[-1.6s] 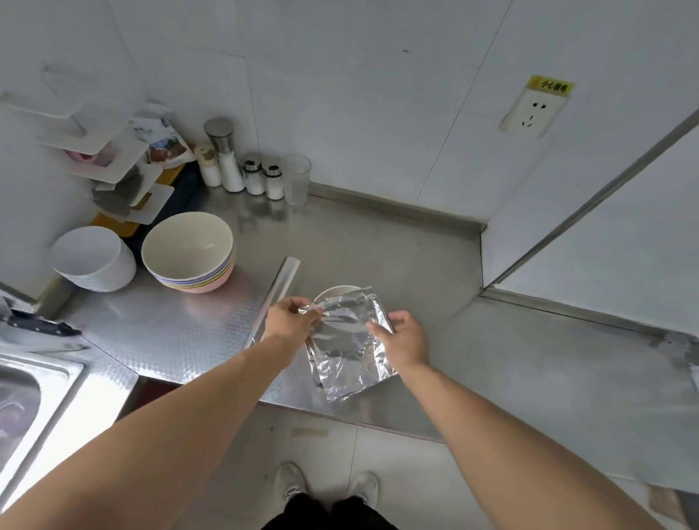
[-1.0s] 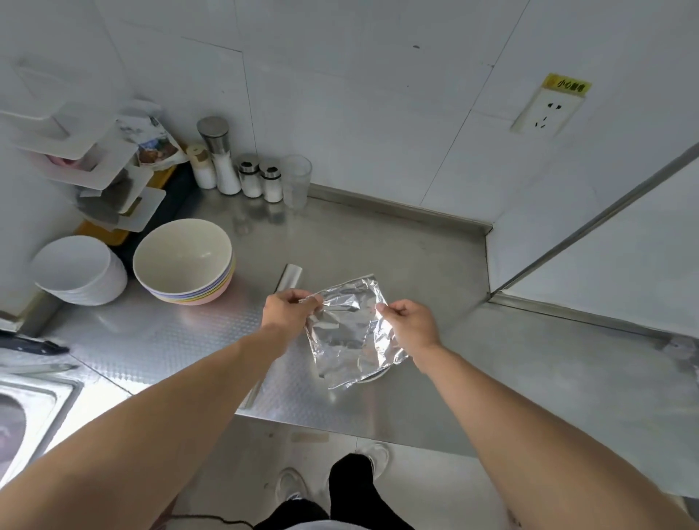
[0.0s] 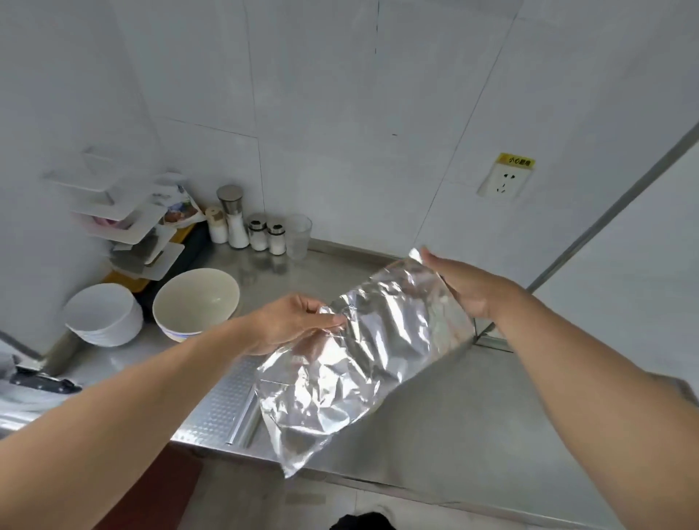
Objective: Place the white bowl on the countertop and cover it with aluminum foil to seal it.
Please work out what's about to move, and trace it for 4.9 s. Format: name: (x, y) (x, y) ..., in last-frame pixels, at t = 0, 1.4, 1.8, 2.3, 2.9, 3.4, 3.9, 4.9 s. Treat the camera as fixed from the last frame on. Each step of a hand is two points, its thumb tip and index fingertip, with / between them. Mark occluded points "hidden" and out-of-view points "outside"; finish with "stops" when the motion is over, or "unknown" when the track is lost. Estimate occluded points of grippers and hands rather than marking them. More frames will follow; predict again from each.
aluminum foil sheet: (358, 352) (346, 333) (343, 344) (357, 315) (377, 372) (361, 357) (373, 356) (363, 344)
left hand: (348, 321)/(327, 338) (314, 309)/(311, 315) (317, 305)/(318, 299) (320, 311)/(314, 301) (357, 342)/(348, 355) (329, 337)/(325, 350) (333, 326)/(362, 362) (307, 322)/(293, 329)
right hand: (416, 252)/(398, 274) (373, 311)/(397, 279) (376, 325)/(378, 310) (393, 287)/(392, 296) (363, 317)/(368, 305) (397, 351)/(397, 345) (413, 319)/(410, 312) (425, 334)/(437, 315)

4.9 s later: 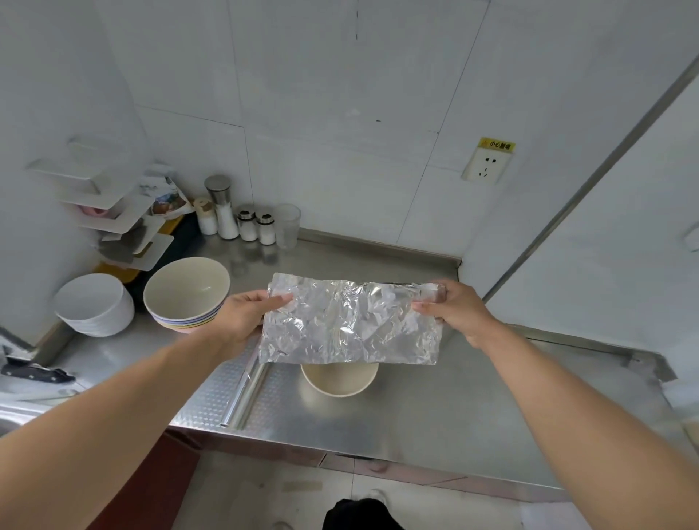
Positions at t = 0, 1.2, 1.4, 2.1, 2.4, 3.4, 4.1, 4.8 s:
aluminum foil sheet: (351, 321) (324, 331) (310, 308) (333, 340) (334, 339) (333, 325) (340, 324) (338, 331)
left hand: (295, 301)/(282, 308) (298, 280)/(306, 288) (293, 271)/(297, 279) (269, 285)/(270, 301) (254, 286)/(240, 291) (280, 370)/(287, 364) (277, 342)/(280, 354) (282, 358)/(263, 364)
right hand: (410, 310)/(422, 293) (325, 291)/(334, 293) (314, 315)/(329, 308) (378, 348)/(370, 349) (419, 373)/(415, 355) (403, 373)/(394, 364) (398, 355)/(400, 362) (403, 355)/(423, 364)

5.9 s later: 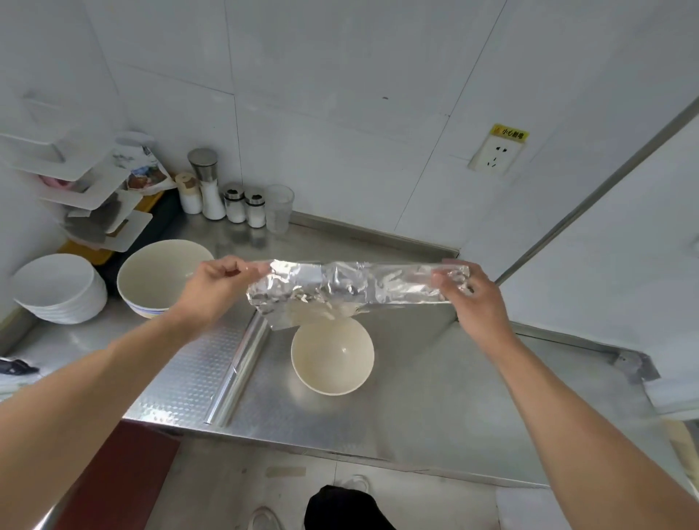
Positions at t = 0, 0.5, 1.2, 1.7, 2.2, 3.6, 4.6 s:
aluminum foil sheet: (352, 287) (339, 347) (352, 336) (358, 353) (337, 338) (353, 352) (334, 361)
left hand: (265, 268)/(255, 287) (261, 270)/(259, 291) (276, 299)/(266, 309) (368, 273)/(350, 287) (304, 256)/(296, 270) (304, 302)/(295, 305) (297, 338)/(279, 329)
right hand: (434, 273)/(432, 273) (416, 289)/(412, 304) (426, 277)/(436, 306) (383, 244)/(391, 270) (412, 282)/(408, 291) (404, 284)/(397, 296) (361, 324)/(376, 330)

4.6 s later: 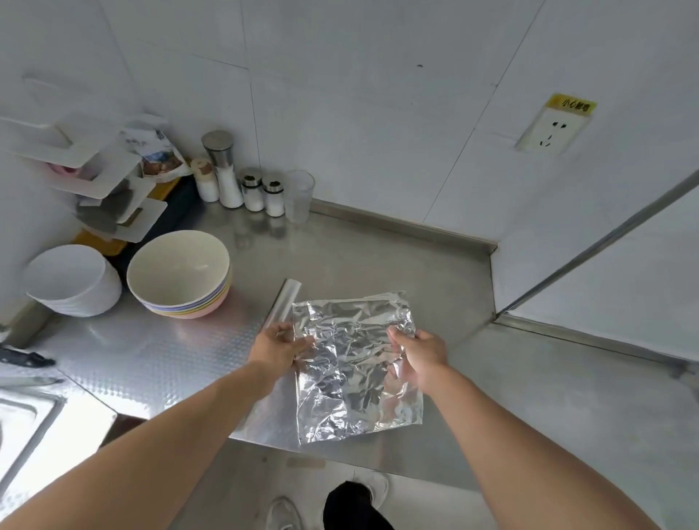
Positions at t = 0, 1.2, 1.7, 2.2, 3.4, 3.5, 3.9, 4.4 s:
aluminum foil sheet: (355, 367) (348, 366) (359, 352) (356, 355) (365, 349) (366, 349) (365, 346) (363, 341)
left hand: (314, 342)/(296, 330) (346, 407)/(327, 314) (352, 383)/(339, 299) (352, 381)/(338, 297) (359, 382)/(335, 303) (361, 382)/(335, 304) (369, 384)/(331, 308) (375, 382)/(325, 316)
right hand: (386, 327)/(402, 333) (339, 348)/(351, 311) (344, 335)/(355, 301) (360, 317)/(347, 288) (399, 313)/(394, 306) (402, 314)/(395, 306) (405, 321)/(402, 312) (408, 327)/(408, 316)

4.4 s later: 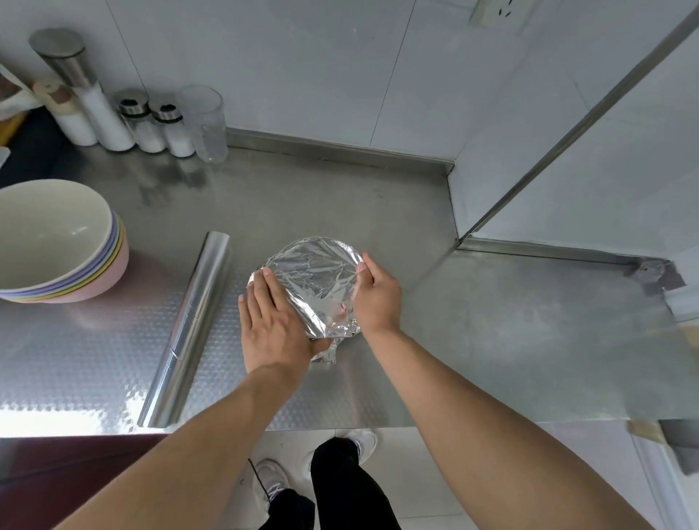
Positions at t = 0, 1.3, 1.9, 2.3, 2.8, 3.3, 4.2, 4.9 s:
left hand: (334, 335)/(260, 268) (353, 338)/(310, 265) (366, 320)/(298, 261) (365, 316)/(293, 264) (320, 281)/(265, 237) (333, 336)/(286, 254) (350, 338)/(282, 250) (362, 330)/(282, 252)
right hand: (364, 266)/(364, 255) (335, 254)/(335, 245) (353, 254)/(356, 285) (375, 246)/(376, 240) (354, 252)/(346, 247) (312, 236)/(311, 240) (338, 243)/(344, 258) (365, 262)/(363, 252)

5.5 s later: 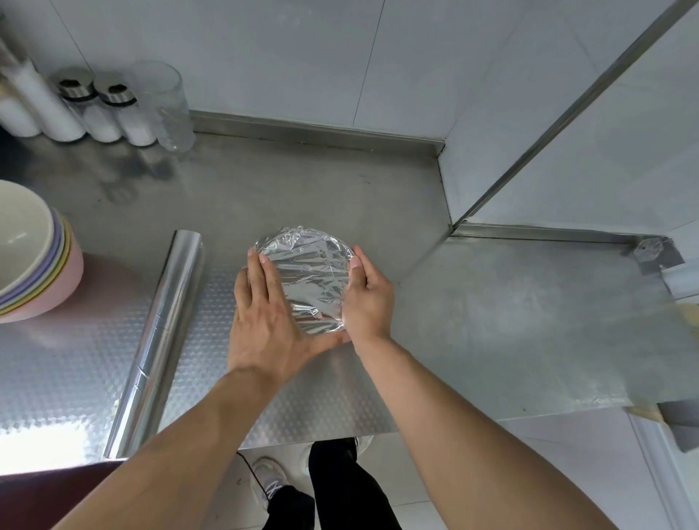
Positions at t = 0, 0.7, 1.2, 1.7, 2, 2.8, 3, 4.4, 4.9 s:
aluminum foil sheet: (306, 282) (301, 276) (296, 271) (295, 277) (295, 287) (294, 293) (295, 295) (309, 272) (313, 267)
white bowl: (306, 283) (301, 277) (296, 273) (296, 274) (295, 283) (294, 289) (295, 291) (309, 273) (313, 268)
left hand: (356, 332)/(256, 255) (335, 307)/(251, 259) (331, 320)/(245, 256) (276, 260)/(219, 232) (273, 234)/(276, 224) (275, 230)/(294, 227) (270, 231)/(287, 235) (225, 244)/(224, 231) (252, 258)/(254, 240)
right hand: (353, 259)/(350, 249) (358, 259)/(357, 247) (354, 256)/(347, 249) (321, 209)/(307, 215) (317, 228)/(315, 251) (313, 230)/(319, 260) (308, 231)/(318, 259) (381, 228)/(370, 225) (338, 218)/(331, 214)

